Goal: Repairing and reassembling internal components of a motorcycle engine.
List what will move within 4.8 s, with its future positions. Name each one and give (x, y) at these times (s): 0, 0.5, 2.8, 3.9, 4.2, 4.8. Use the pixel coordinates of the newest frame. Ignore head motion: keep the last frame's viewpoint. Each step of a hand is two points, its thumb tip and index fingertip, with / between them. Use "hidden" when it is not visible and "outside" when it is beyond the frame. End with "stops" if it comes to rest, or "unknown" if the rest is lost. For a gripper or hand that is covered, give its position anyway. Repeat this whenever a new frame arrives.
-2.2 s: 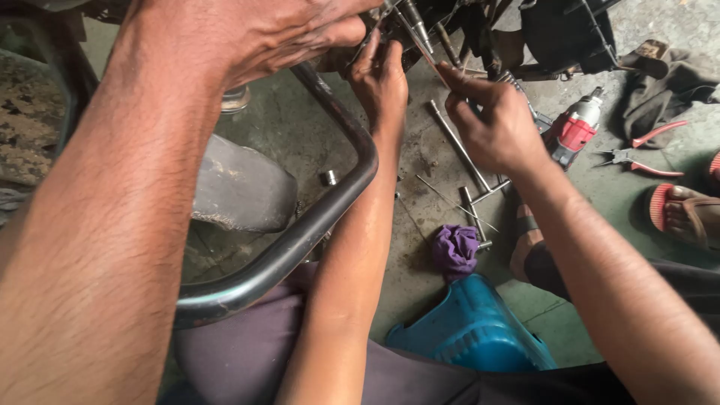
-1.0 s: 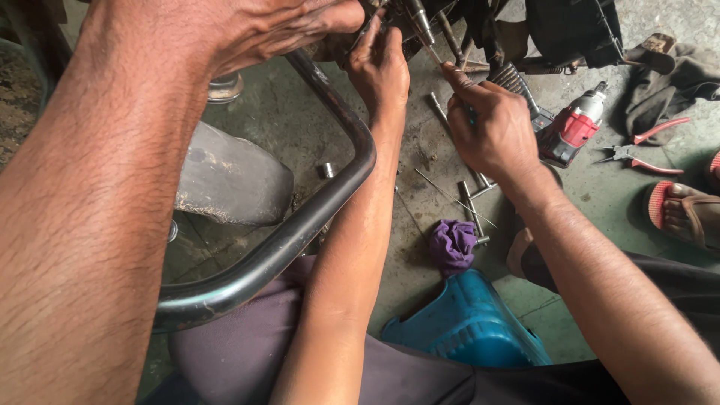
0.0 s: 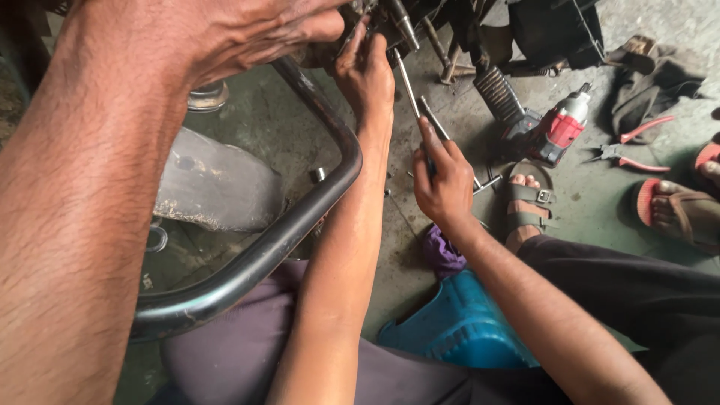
blue-handled screwdriver: (416, 113) (410, 91) (460, 93) (438, 78) (446, 71) (444, 70)
metal timing chain: hidden hidden (374, 11) outside outside outside
left hand: (375, 36)/(368, 15) (375, 41)/(374, 25) outside (379, 26)/(387, 30) (373, 35)/(378, 35) (369, 36)/(368, 36)
right hand: (420, 152)/(423, 116) (414, 126)/(414, 87) (466, 132)/(464, 95) (443, 118)/(444, 81) (457, 122)/(447, 75) (459, 112)/(447, 68)

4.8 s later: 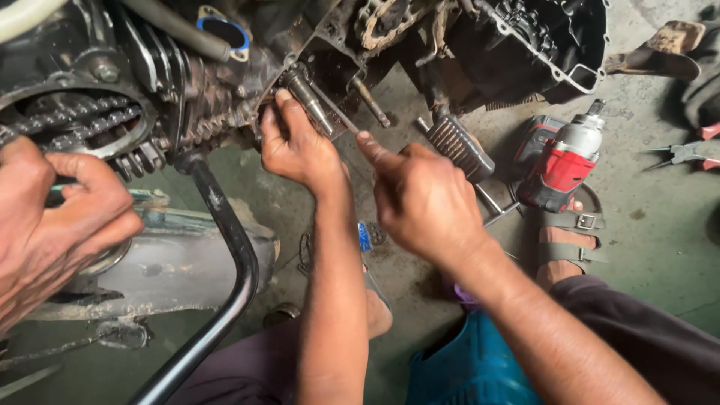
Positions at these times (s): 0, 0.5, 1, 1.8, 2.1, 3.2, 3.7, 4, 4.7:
blue-handled screwdriver: (358, 133) (358, 137) (355, 135) (357, 138) (363, 133) hidden (153, 137) (268, 153) (351, 101)
metal timing chain: (73, 124) (85, 129) (87, 126) (107, 126) (113, 130) (145, 109) (107, 77) (107, 90) (112, 85)
left hand: (282, 92)/(288, 85) (278, 97)/(282, 91) (285, 100)/(284, 93) (276, 125)/(283, 118) (282, 134)/(292, 127) (105, 197)/(128, 169) (34, 163)/(38, 127) outside outside
right hand: (385, 180)/(361, 129) (383, 188)/(356, 138) (383, 184)/(358, 141) (369, 195)/(354, 152) (384, 180)/(371, 136) (363, 208)/(345, 194) (180, 176)/(123, 87) (273, 160)/(242, 119) (339, 99)/(331, 60)

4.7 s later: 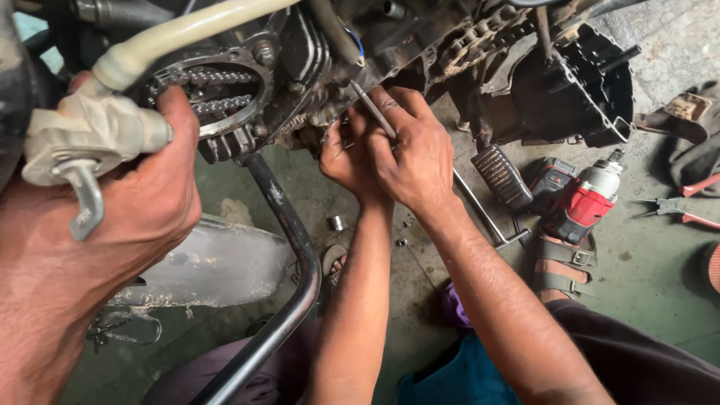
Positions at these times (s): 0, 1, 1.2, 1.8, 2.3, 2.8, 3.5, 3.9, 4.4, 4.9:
blue-handled screwdriver: (388, 129) (406, 124) (410, 124) (408, 120) (425, 113) (426, 117) (469, 185) (506, 222) (405, 152) (411, 149)
metal timing chain: (212, 90) (211, 82) (215, 79) (212, 82) (207, 83) (260, 62) hidden hidden hidden hidden
left hand: (73, 89)/(79, 111) (291, 98)/(297, 99) (351, 105)/(355, 104) (352, 106)/(352, 106) (348, 112)/(350, 105) (359, 108)/(354, 99) (362, 98)/(357, 103) (353, 97)/(346, 94) (360, 84)/(350, 77) (357, 81)/(351, 81)
right hand: (379, 126)/(374, 91) (381, 112)/(381, 88) (381, 113)/(379, 91) (379, 116)/(380, 85) (395, 109)/(377, 87) (394, 99)/(378, 85) (439, 173)/(449, 195) (511, 273)/(513, 224) (414, 184)/(413, 143) (427, 183)/(422, 143)

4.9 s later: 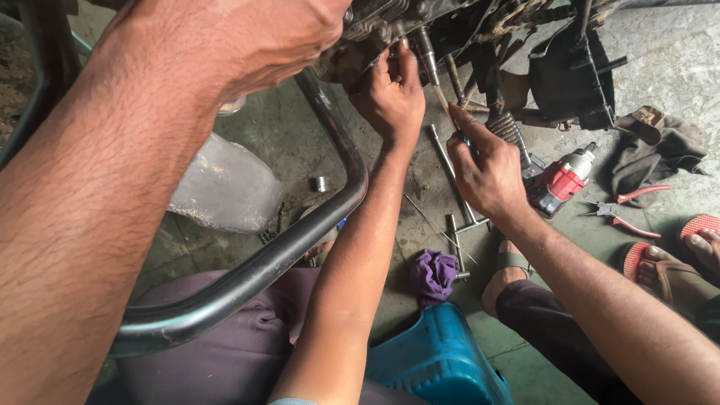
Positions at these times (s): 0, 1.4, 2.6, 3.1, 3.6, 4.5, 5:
blue-handled screwdriver: (448, 110) (457, 108) (465, 105) (457, 112) (460, 109) (452, 110) (459, 103)
left hand: (407, 44)/(398, 46) (403, 62)/(389, 53) (401, 60)/(396, 49) (402, 55)/(396, 47) (401, 57)/(392, 53) (396, 60)/(387, 53) (394, 67)/(379, 46)
right hand: (458, 142)/(457, 108) (460, 137)/(454, 102) (473, 133)/(464, 102) (463, 143)/(459, 110) (465, 141)/(459, 107) (457, 141)/(454, 106) (466, 138)/(464, 101)

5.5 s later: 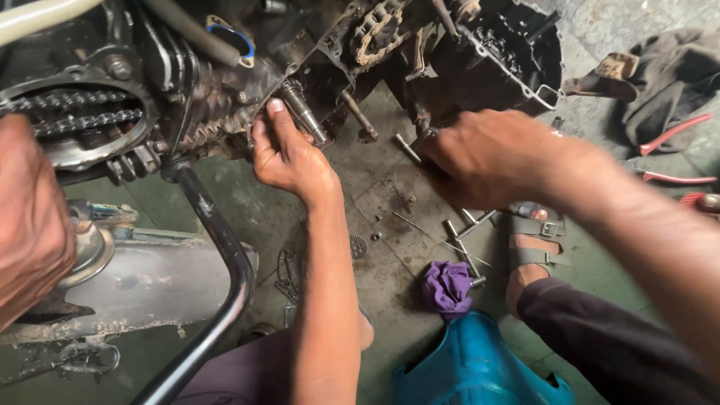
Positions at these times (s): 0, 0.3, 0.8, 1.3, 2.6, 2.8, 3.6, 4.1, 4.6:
metal timing chain: (79, 111) (83, 115) (109, 93) (108, 85) (191, 82) (190, 81) (187, 78) (195, 72) (201, 73)
left hand: (276, 108)/(279, 101) (275, 108)/(281, 103) (276, 107)/(280, 104) (280, 107)/(281, 103) (291, 126)/(291, 105) (292, 126)/(289, 102) (304, 126)/(297, 107) (302, 129)/(290, 97) (302, 127)/(307, 111)
right hand: (428, 186)/(426, 164) (434, 273)/(441, 259) (438, 269)/(444, 253) (394, 201)/(387, 171) (312, 105)/(303, 106) (313, 97)/(314, 105) (320, 94)/(314, 96) (315, 98)/(312, 100) (316, 94)/(318, 109)

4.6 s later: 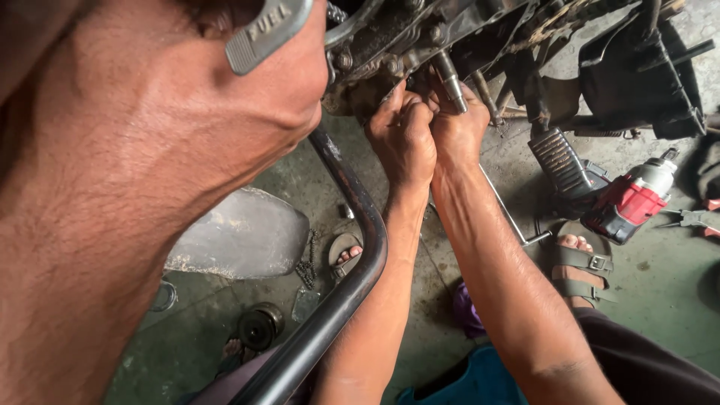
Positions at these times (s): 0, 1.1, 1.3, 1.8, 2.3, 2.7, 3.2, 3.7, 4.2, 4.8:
metal timing chain: (335, 13) (330, 11) (327, 12) (325, 17) (335, 15) (334, 11) (334, 6) outside outside outside
left hand: (419, 101)/(426, 87) (430, 92)/(432, 93) (434, 91)/(429, 80) (427, 74)/(412, 74) (423, 75)/(410, 71) (424, 75)/(410, 63) (421, 71)/(407, 64) (423, 73)/(415, 79) (428, 81)/(414, 70) (420, 79)/(416, 73)
right hand: (437, 74)/(432, 90) (442, 72)/(434, 65) (440, 74)/(430, 70) (440, 76)/(429, 72) (436, 79)/(428, 78) stops

